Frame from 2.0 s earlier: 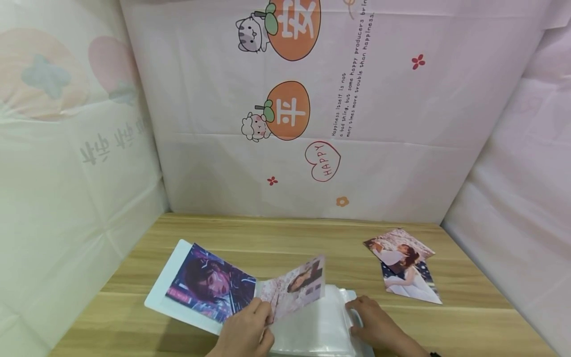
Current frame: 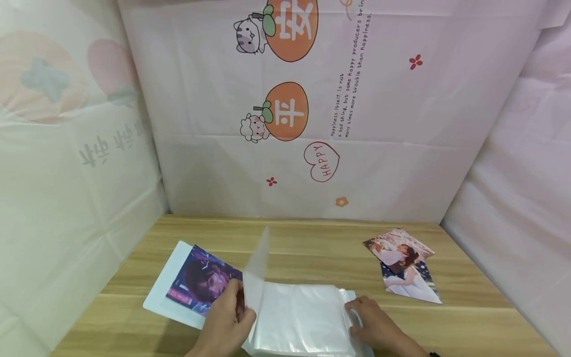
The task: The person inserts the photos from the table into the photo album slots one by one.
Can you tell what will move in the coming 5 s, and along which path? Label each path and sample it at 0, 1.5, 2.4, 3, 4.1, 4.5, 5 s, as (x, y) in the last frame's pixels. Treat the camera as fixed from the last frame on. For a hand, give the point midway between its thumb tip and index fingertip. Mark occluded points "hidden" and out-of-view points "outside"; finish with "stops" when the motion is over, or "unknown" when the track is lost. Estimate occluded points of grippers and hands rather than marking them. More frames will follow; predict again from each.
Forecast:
left hand: (255, 304) (194, 284) (172, 300) (174, 317) (176, 332) stops
right hand: (352, 321) (352, 321) (352, 321) (352, 321) (352, 321) (358, 300) (392, 277)

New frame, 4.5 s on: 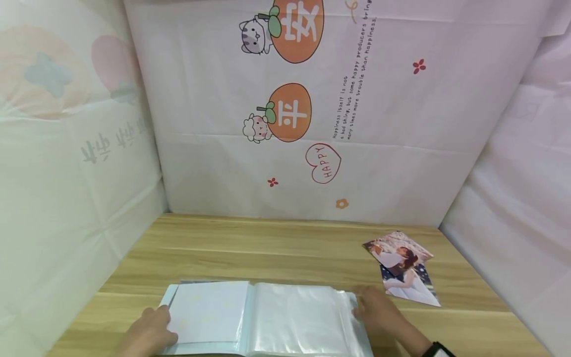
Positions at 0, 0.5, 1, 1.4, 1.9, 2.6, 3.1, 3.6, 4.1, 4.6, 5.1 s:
pink photo of girl holding a book: (398, 252) (398, 252) (402, 259) (398, 268) (397, 271) (394, 275) (394, 277) (391, 272) (390, 266) (389, 262) (388, 260)
dark photo of woman in white dress: (410, 283) (410, 283) (409, 286) (417, 300) (419, 308) stops
left hand: (177, 332) (178, 333) (180, 333) (181, 333) (180, 334) (181, 333) (184, 332) (183, 333) (186, 327) stops
right hand: (359, 301) (392, 279) (393, 287) (402, 291) (408, 288) (414, 293) (414, 293) (418, 286) (415, 282) (415, 272) (418, 263)

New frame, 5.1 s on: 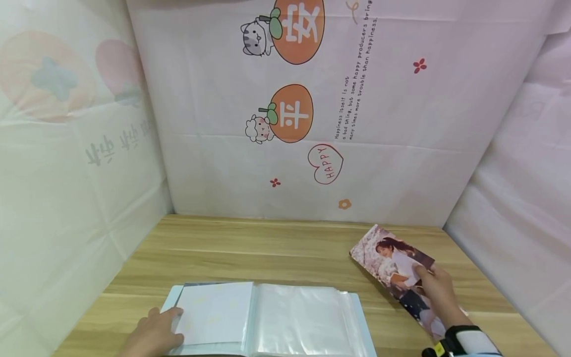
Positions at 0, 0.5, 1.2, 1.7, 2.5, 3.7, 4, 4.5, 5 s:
pink photo of girl holding a book: (392, 262) (367, 258) (328, 271) (313, 282) (289, 299) (274, 302) (276, 309) (270, 312) (262, 313)
dark photo of woman in white dress: (425, 310) (428, 302) (417, 296) stops
left hand: (188, 327) (188, 330) (184, 322) (184, 317) (187, 318) (185, 315) (183, 325) stops
right hand: (423, 265) (397, 260) (359, 266) (343, 275) (319, 288) (314, 287) (316, 295) (311, 297) (304, 299)

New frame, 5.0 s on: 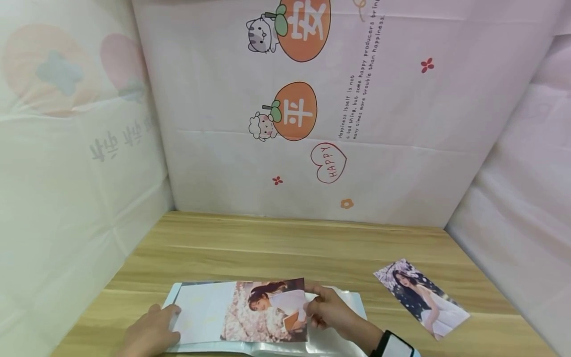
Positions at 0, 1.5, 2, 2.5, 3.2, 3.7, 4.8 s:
pink photo of girl holding a book: (266, 311) (239, 312) (230, 312) (226, 312) (215, 311) (211, 312) (216, 311)
right hand: (308, 298) (285, 307) (278, 308) (271, 307) (261, 308) (255, 313) (342, 279)

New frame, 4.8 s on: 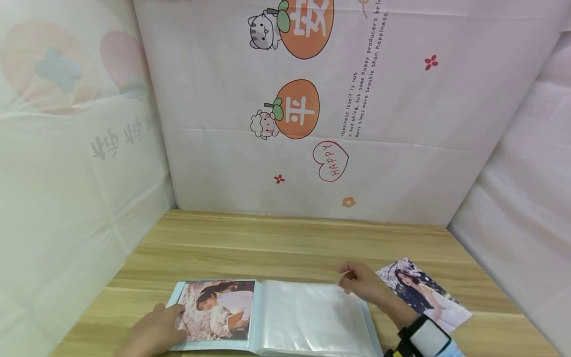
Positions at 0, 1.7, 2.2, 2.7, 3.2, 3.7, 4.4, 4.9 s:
dark photo of woman in white dress: (423, 296) (423, 296) (408, 290) (392, 283) (377, 275) (339, 281) (310, 308) (307, 311)
left hand: (191, 321) (192, 323) (193, 323) (199, 311) (225, 296) (255, 286) (277, 291) (278, 297)
right hand: (344, 278) (443, 301) unknown

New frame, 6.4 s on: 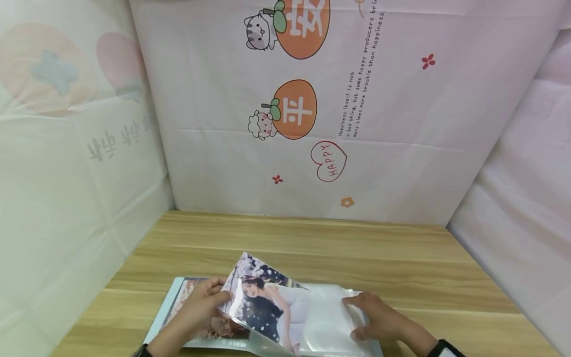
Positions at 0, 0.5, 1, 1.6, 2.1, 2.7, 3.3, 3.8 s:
dark photo of woman in white dress: (264, 301) (229, 293) (223, 294) (223, 294) (222, 294) (224, 303) (227, 306) (237, 308)
left hand: (240, 291) (205, 283) (199, 284) (197, 284) (196, 284) (197, 293) (193, 295) (203, 297)

